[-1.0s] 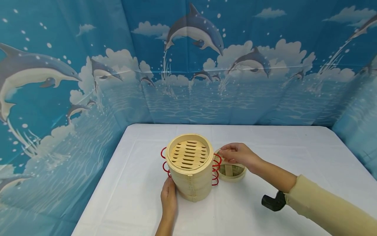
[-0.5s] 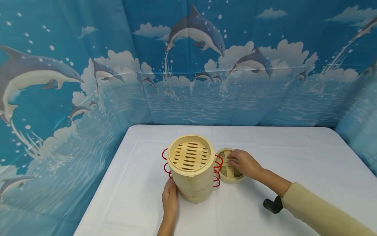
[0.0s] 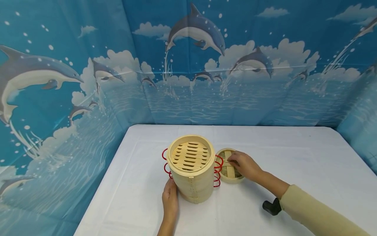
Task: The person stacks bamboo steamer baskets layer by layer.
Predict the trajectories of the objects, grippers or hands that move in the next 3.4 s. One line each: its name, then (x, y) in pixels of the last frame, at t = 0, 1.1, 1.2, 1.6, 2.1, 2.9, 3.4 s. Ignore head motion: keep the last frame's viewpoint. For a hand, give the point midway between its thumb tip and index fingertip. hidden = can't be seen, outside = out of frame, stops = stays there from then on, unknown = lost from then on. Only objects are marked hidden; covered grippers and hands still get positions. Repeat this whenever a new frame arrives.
round bamboo steamer lid: (230, 166) (232, 130) (230, 126) (211, 129) (188, 144) (187, 150) (188, 149)
right hand: (235, 163) (238, 124) (236, 119) (217, 121) (194, 136) (192, 143) unknown

